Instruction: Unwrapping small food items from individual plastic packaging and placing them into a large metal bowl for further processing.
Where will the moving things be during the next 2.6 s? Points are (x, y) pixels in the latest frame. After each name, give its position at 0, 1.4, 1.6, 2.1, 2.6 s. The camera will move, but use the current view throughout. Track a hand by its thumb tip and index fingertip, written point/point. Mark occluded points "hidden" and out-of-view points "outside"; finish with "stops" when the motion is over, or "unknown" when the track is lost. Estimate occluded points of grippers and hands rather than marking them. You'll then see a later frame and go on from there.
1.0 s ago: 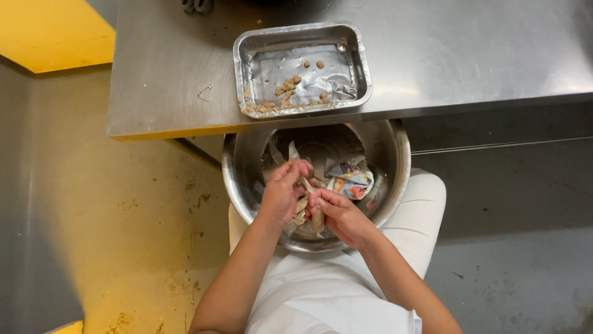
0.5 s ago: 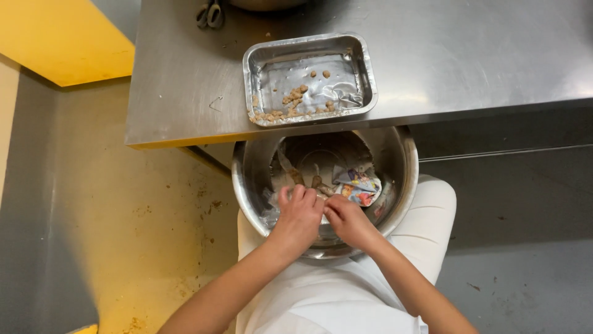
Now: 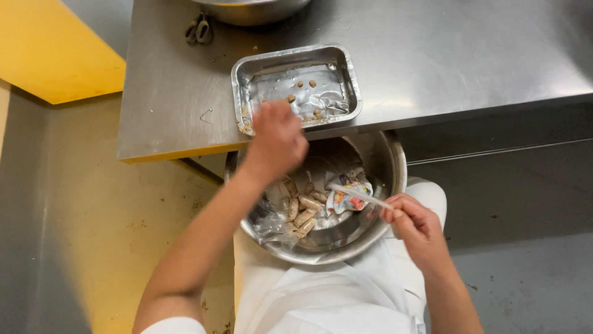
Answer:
small sausage in clear plastic casing: (385, 206) (318, 209) (319, 218) (365, 188) (384, 207)
left hand: (295, 133)/(293, 134) (313, 211)/(312, 209) (314, 210)/(313, 206) (358, 181)/(360, 179) (356, 207)/(353, 203)
right hand: (391, 210)/(384, 224) (319, 206)/(314, 202) (321, 207)/(323, 200) (361, 188)/(355, 185) (387, 197)/(378, 197)

